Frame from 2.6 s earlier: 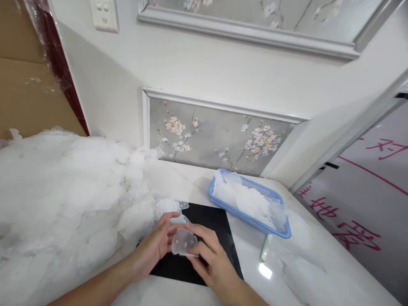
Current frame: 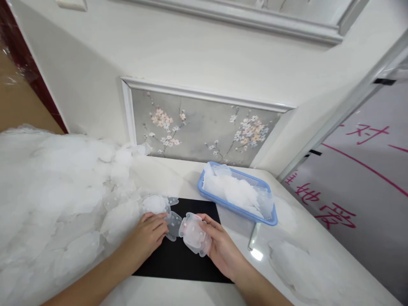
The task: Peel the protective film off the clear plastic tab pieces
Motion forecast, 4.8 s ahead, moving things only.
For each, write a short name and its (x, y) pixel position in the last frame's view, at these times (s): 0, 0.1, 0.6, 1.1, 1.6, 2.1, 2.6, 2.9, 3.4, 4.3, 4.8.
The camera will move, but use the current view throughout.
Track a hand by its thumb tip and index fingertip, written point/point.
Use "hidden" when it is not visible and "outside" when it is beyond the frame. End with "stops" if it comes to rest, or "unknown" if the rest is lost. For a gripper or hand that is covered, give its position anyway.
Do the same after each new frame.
stack of clear plastic tab pieces: (198, 237) (199, 237) (200, 236) (212, 231) (211, 238) (208, 241) (206, 249) (211, 242) (195, 255) (207, 251) (197, 251)
clear plastic tab piece: (172, 225) (173, 225) (173, 230) (174, 238) (195, 219) (190, 224) (189, 236) hidden hidden hidden hidden
clear plastic tab piece: hidden hidden hidden hidden hidden hidden (154, 215) (172, 242) (173, 243) (187, 238) hidden
left hand: (162, 230)/(169, 237) (160, 231)/(172, 234) (159, 231)/(173, 226) (170, 238)/(174, 223) (173, 260)/(183, 231) (157, 221)/(168, 210) (157, 216)/(161, 210) (170, 228)/(173, 229) (162, 221)/(172, 218) (165, 223)/(159, 235) (159, 216)/(165, 223)
right hand: (200, 220)/(198, 220) (202, 217)/(197, 219) (197, 224)/(201, 220) (202, 224)/(203, 220) (204, 217)/(210, 225) (202, 218)/(200, 222) (198, 225)/(194, 225) (199, 220)/(213, 226) (184, 244)/(179, 249) (195, 226)/(194, 229) (194, 244)/(179, 233)

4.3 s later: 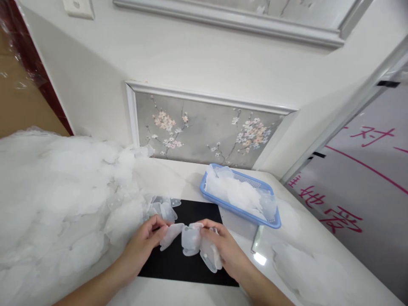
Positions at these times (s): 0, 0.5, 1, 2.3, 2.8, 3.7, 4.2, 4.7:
stack of clear plastic tab pieces: (210, 252) (200, 252) (213, 258) (202, 262) (207, 256) (214, 261) (216, 258) (202, 255)
clear plastic tab piece: (171, 235) (174, 240) (189, 235) hidden hidden hidden hidden hidden
clear plastic tab piece: hidden hidden hidden (175, 241) (175, 237) (189, 237) (191, 235) hidden
clear plastic tab piece: hidden hidden hidden hidden hidden (169, 238) (167, 230) (173, 237)
left hand: (169, 224)/(163, 235) (163, 216)/(169, 223) (163, 230)/(173, 222) (165, 235)/(169, 227) (170, 238)/(167, 233) (170, 252)/(178, 245) (161, 219)/(158, 231) (164, 218)/(167, 225)
right hand: (198, 227)/(197, 230) (197, 245)/(182, 234) (197, 230)/(196, 227) (197, 249)/(185, 230) (199, 245)/(192, 221) (198, 226)/(206, 239) (201, 226)/(202, 230) (196, 246)/(187, 231)

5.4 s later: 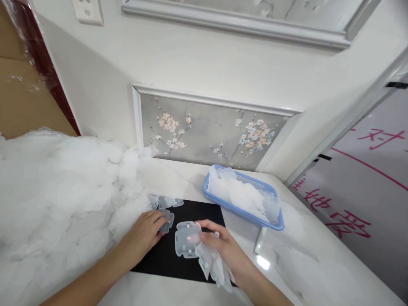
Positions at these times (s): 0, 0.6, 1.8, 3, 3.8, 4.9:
stack of clear plastic tab pieces: (214, 264) (212, 256) (213, 264) (207, 264) (212, 260) (212, 267)
clear plastic tab piece: (166, 221) (173, 235) (189, 241) hidden hidden hidden
clear plastic tab piece: hidden hidden (153, 230) (186, 237) (200, 252) hidden
clear plastic tab piece: hidden hidden hidden hidden (162, 228) (188, 237)
left hand: (161, 231)/(168, 228) (165, 217)/(165, 227) (161, 220)/(157, 226) (156, 228)/(160, 225) (164, 216)/(159, 226) (139, 230)/(144, 225)
right hand: (196, 234)/(193, 229) (197, 232)/(213, 243) (199, 230)/(199, 230) (194, 230)/(193, 237) (199, 227)/(209, 242) (198, 233)/(197, 232)

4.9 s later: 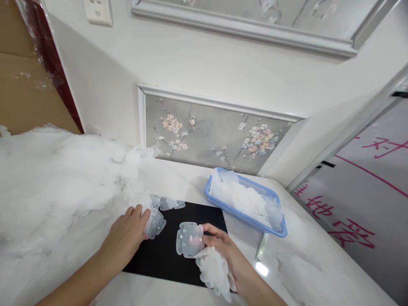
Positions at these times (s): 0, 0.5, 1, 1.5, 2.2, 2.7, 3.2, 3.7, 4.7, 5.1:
stack of clear plastic tab pieces: (214, 271) (211, 264) (203, 259) (217, 274) (211, 271) (201, 266) (212, 280) (219, 281) hidden hidden
clear plastic tab piece: (155, 223) (170, 228) (176, 240) (186, 252) (190, 264) hidden hidden hidden hidden hidden
clear plastic tab piece: hidden hidden (157, 218) (162, 224) (168, 228) (176, 239) (186, 244) (188, 252) hidden hidden
clear plastic tab piece: hidden hidden hidden hidden hidden hidden (152, 222) (151, 221) (162, 225) (162, 222)
left hand: (139, 230)/(145, 226) (164, 214)/(158, 225) (168, 217)/(168, 230) (157, 235)/(160, 235) (163, 215)/(156, 225) (169, 221)/(163, 231) (145, 228)/(156, 221) (145, 221)/(147, 227) (160, 217)/(155, 223) (161, 218)/(156, 224)
right hand: (201, 235)/(199, 235) (199, 232)/(204, 245) (199, 250)/(183, 244) (201, 236)/(199, 236) (196, 239)/(200, 249) (194, 250)/(187, 241) (199, 237)/(198, 252) (203, 237)/(203, 252) (228, 170)/(229, 172) (239, 176)/(237, 177)

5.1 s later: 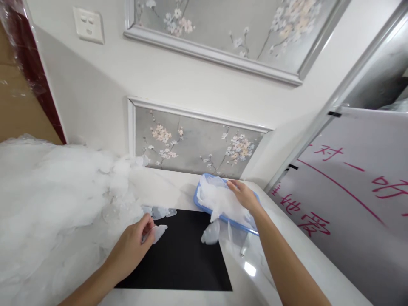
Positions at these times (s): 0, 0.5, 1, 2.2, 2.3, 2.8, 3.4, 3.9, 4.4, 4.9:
clear plastic tab piece: (157, 233) (158, 233) (159, 237) (152, 229) (152, 232) (157, 236) (159, 241) (159, 241) (160, 242) (163, 236)
clear plastic tab piece: (211, 232) (214, 249) (206, 235) (178, 245) (177, 244) (177, 246) (185, 240) (185, 240) (184, 239) (186, 231)
left hand: (155, 228)/(151, 235) (156, 223)/(149, 232) (157, 224)/(151, 233) (153, 220)/(151, 220) (155, 221)/(152, 222) (152, 216)/(158, 225) (154, 217)/(159, 227) (154, 217)/(159, 228) (156, 230)/(160, 227) (163, 241)/(167, 231)
right hand: (226, 182)/(225, 183) (211, 246)/(209, 228) (222, 242)/(202, 238) (195, 246)/(180, 243) (196, 253)/(181, 237) (185, 256)/(177, 242) (193, 231)/(189, 233) (194, 234)/(188, 229) (192, 240)/(187, 243) (192, 234)/(197, 240)

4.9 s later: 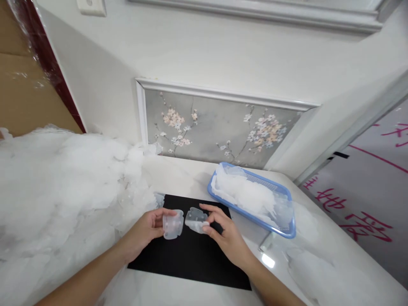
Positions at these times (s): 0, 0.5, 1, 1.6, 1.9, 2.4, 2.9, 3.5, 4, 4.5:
clear plastic tab piece: (173, 224) (179, 235) (220, 233) (221, 234) (220, 244) (218, 244) (219, 244) (219, 245) (219, 245) (217, 255)
clear plastic tab piece: (197, 220) (201, 223) (196, 219) (203, 233) (198, 234) (195, 238) (196, 238) (196, 240) (197, 240) (208, 256)
clear plastic tab piece: hidden hidden (159, 213) (155, 218) (163, 222) (164, 223) (165, 221) (168, 225) (168, 226) (186, 244)
left hand: (173, 229)/(177, 218) (176, 221)/(181, 228) (162, 220)/(163, 222) (148, 221)/(149, 228) (167, 216)/(164, 220) (164, 208)/(166, 211) (166, 209)/(170, 211) (164, 205)/(171, 213) (165, 206)/(171, 214) (186, 237)/(175, 239)
right hand: (204, 223)/(209, 230) (212, 212)/(204, 211) (213, 220)/(212, 223) (205, 216)/(214, 227) (207, 221)/(206, 223) (207, 217)/(200, 224) (209, 217)/(201, 224) (209, 218)/(201, 225) (208, 218)/(200, 225) (205, 250)/(191, 223)

